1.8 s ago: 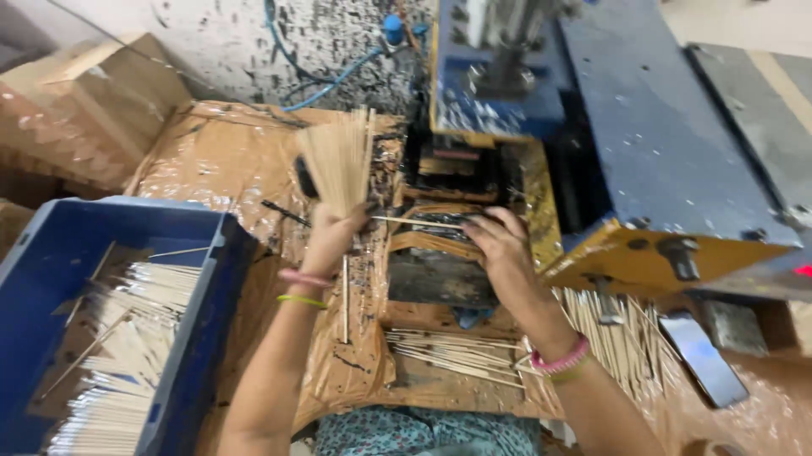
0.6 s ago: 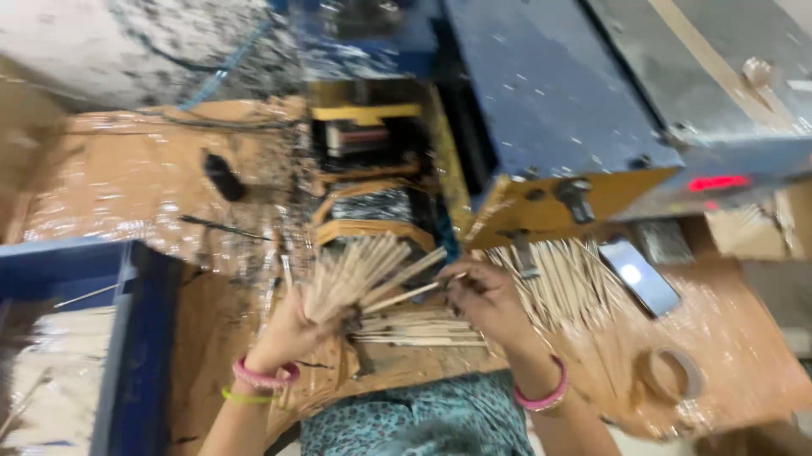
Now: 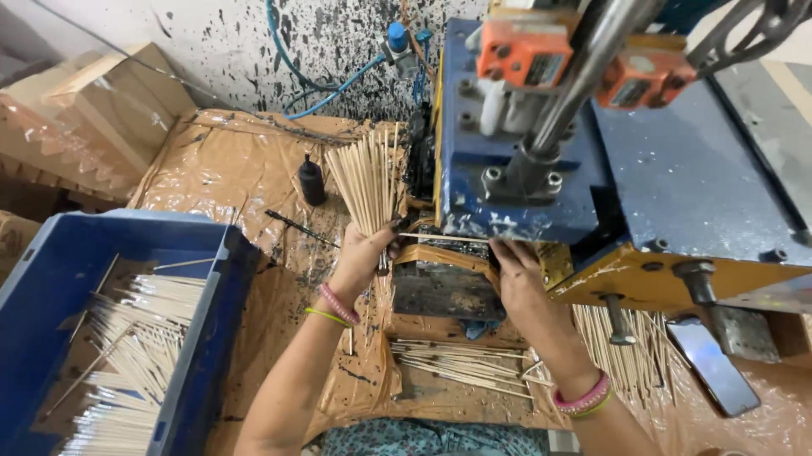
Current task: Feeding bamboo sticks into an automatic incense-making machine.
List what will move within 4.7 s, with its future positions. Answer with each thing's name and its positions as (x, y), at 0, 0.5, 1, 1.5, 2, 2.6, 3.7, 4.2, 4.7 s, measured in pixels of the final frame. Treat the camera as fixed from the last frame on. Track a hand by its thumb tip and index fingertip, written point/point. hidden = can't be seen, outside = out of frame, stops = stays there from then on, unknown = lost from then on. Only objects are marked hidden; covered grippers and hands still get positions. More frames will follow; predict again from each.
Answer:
bundle of bamboo sticks: (368, 190) (329, 234) (360, 234) (374, 194) (297, 294) (366, 247) (416, 240) (349, 167) (355, 180)
bamboo stick: hidden hidden (441, 288) (447, 238) hidden hidden hidden hidden hidden
bamboo stick: hidden hidden hidden hidden hidden hidden hidden (428, 218) (404, 227)
left hand: (394, 229)/(396, 224) (348, 277)/(348, 289) (375, 275)/(380, 255) (396, 227)/(398, 223) (317, 315)/(318, 306) (384, 286)/(386, 275) (404, 286)/(407, 276) (375, 208)/(380, 204) (383, 217)/(390, 212)
right hand: (506, 268)/(496, 247) (601, 335)/(602, 320) (507, 304)/(497, 290) (509, 267)/(497, 246) (599, 342)/(598, 326) (500, 296)/(493, 284) unknown

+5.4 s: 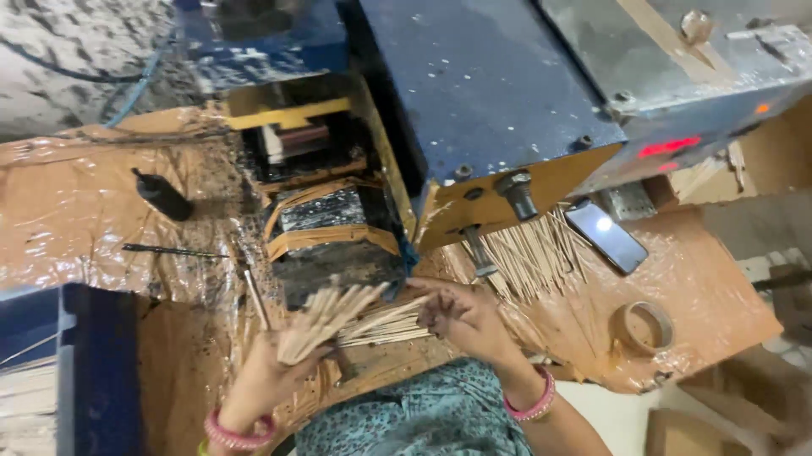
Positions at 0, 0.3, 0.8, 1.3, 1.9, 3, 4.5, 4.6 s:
bundle of bamboo sticks: (324, 323) (186, 220) (210, 205) (141, 332) (184, 226) (187, 392) (196, 340) (302, 318)
bamboo stick: hidden (309, 247) (273, 235) hidden hidden hidden hidden hidden
left hand: (315, 354)/(319, 329) (244, 260)/(245, 251) (256, 233)/(260, 226) (214, 333)/(219, 338) (238, 262)/(238, 250) (245, 380)/(243, 375) (258, 347)/(265, 341) (301, 353)/(302, 335)
right hand: (443, 312)/(430, 288) (375, 246)/(355, 234) (389, 232)/(363, 207) (512, 277)/(509, 259) (373, 247)/(356, 236) (473, 309)/(464, 279) (485, 299)/(483, 286) (439, 308)/(436, 300)

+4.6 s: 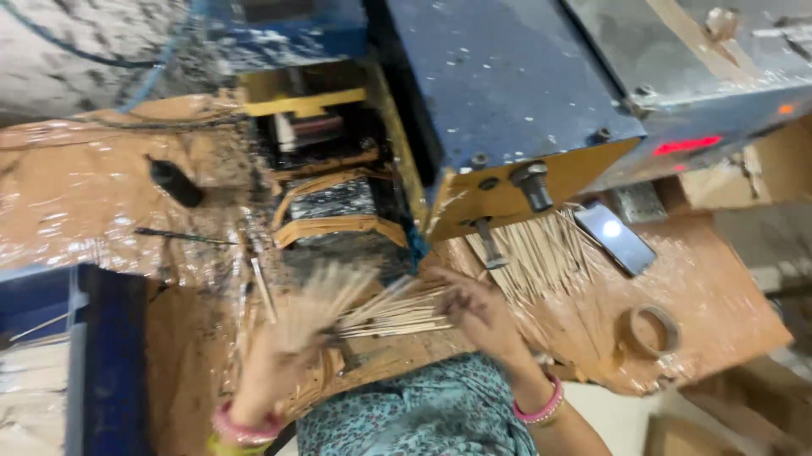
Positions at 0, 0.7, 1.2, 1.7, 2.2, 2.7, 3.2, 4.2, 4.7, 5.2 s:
bundle of bamboo sticks: (317, 307) (229, 177) (185, 254) (296, 268) (233, 172) (199, 235) (348, 280) (228, 278) (341, 300) (224, 174)
bamboo stick: (378, 301) (298, 214) hidden hidden hidden hidden hidden hidden hidden hidden
bamboo stick: hidden hidden hidden (366, 284) (333, 201) (398, 221) hidden hidden hidden hidden
bamboo stick: hidden hidden hidden hidden hidden hidden (399, 283) (395, 229) hidden hidden
bamboo stick: hidden hidden hidden hidden hidden hidden hidden hidden (393, 285) (328, 203)
left hand: (315, 341)/(317, 323) (272, 214)/(278, 208) (238, 292)/(246, 311) (306, 304)/(305, 291) (277, 210)/(282, 203) (240, 276)/(246, 283) (349, 313)/(345, 288) (252, 300)/(250, 290) (323, 316)/(320, 309) (270, 211)/(275, 205)
right hand: (456, 304)/(454, 296) (405, 219)/(397, 211) (490, 259)/(484, 244) (415, 275)/(403, 267) (406, 209)/(390, 201) (457, 243)/(445, 227) (417, 290)/(410, 268) (461, 246)/(450, 228) (416, 285)/(405, 266) (394, 211)/(377, 196)

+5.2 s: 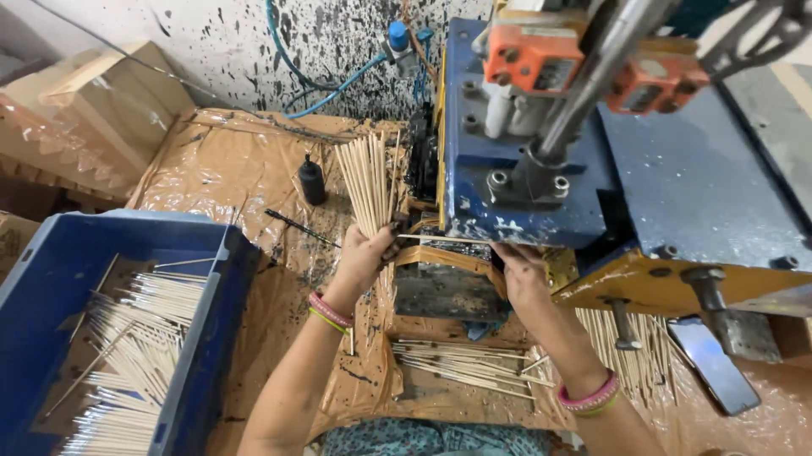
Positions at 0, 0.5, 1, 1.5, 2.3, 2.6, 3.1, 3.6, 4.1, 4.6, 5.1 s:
bundle of bamboo sticks: (368, 187) (340, 234) (409, 286) (376, 188) (400, 302) (384, 277) (378, 194) (294, 266) (436, 286) (302, 312) (362, 276)
bamboo stick: (445, 238) (492, 271) hidden hidden hidden hidden hidden hidden hidden hidden hidden
bamboo stick: hidden hidden (471, 314) (448, 240) hidden hidden hidden hidden hidden hidden hidden
bamboo stick: hidden hidden hidden hidden hidden (464, 299) (423, 241) (513, 275) hidden hidden hidden
left hand: (392, 230)/(398, 226) (371, 263)/(375, 256) (406, 318)/(414, 306) (400, 229)/(402, 231) (397, 333)/(403, 327) (396, 309)/(402, 304) (402, 232)/(405, 236) (296, 295)/(292, 288) (424, 315)/(430, 305) (331, 321)/(336, 314) (387, 308)/(391, 316)
right hand: (502, 265)/(491, 246) (553, 318)/(547, 297) (509, 322)/(503, 302) (509, 264)/(495, 249) (565, 367)/(572, 345) (507, 300)/(502, 287) (512, 269)/(500, 261) (581, 331)/(580, 316) (484, 302)/(480, 278) (519, 307)/(514, 294) (527, 317)/(523, 304)

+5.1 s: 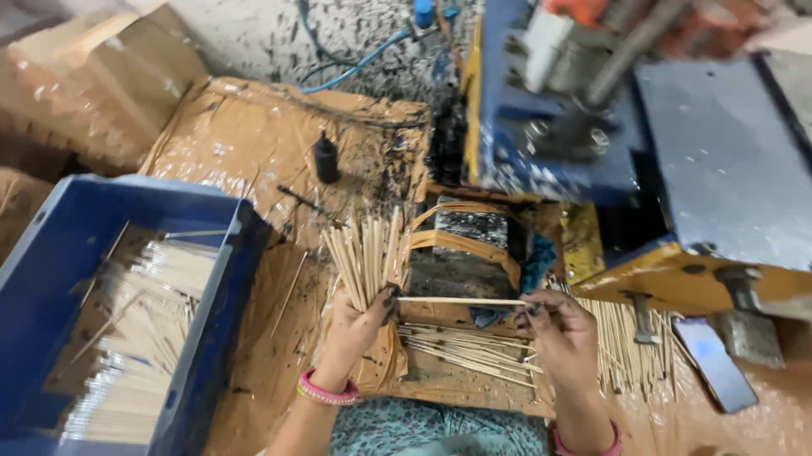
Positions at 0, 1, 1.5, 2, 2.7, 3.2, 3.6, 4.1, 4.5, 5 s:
bundle of bamboo sticks: (364, 260) (397, 179) (338, 217) (437, 293) (390, 165) (302, 255) (407, 249) (388, 169) (340, 247) (422, 331)
bamboo stick: (462, 301) (428, 226) hidden hidden hidden hidden hidden hidden hidden hidden
bamboo stick: hidden hidden hidden (496, 313) (427, 216) hidden hidden hidden hidden hidden
bamboo stick: hidden hidden hidden hidden hidden hidden (469, 287) (425, 220) (499, 259) hidden
left hand: (389, 293)/(393, 302) (413, 218)/(412, 227) (352, 266)/(349, 279) (425, 314)/(423, 297) (412, 208)/(410, 217) (349, 285)/(353, 294) (408, 288)/(410, 286) (408, 209)/(405, 220) (346, 279)/(349, 269) (409, 332)/(407, 314)
right hand: (532, 311)/(529, 297) (531, 276)/(527, 255) (595, 326)/(598, 313) (522, 323)/(519, 299) (520, 253)/(521, 242) (621, 355)/(628, 339) (521, 295)/(515, 282) (515, 262)/(514, 249) (557, 297)/(557, 276) (521, 326)/(517, 303)

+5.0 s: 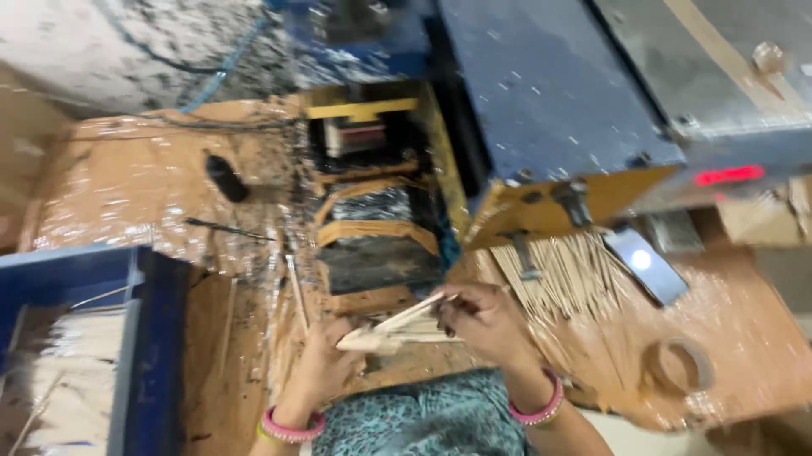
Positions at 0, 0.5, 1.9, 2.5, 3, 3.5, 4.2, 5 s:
bundle of bamboo sticks: (368, 341) (287, 180) (263, 176) (274, 244) (356, 352) (270, 174) (208, 285) (285, 170)
bamboo stick: (412, 312) (377, 215) hidden hidden hidden hidden hidden hidden
bamboo stick: hidden hidden (352, 214) (392, 228) hidden hidden hidden hidden
bamboo stick: hidden hidden hidden hidden (404, 315) (359, 210) hidden hidden
left hand: (355, 346)/(347, 329) (318, 215)/(317, 221) (301, 220)/(302, 228) (293, 271)/(298, 262) (339, 340)/(344, 336) (303, 213)/(307, 217) (260, 305)/(263, 311) (316, 208)/(317, 213)
right hand: (455, 308)/(444, 287) (442, 224)/(425, 211) (413, 224)/(394, 210) (471, 261)/(461, 242) (464, 313)/(460, 295) (421, 214)/(402, 198) (540, 287)/(539, 269) (435, 208)/(410, 195)

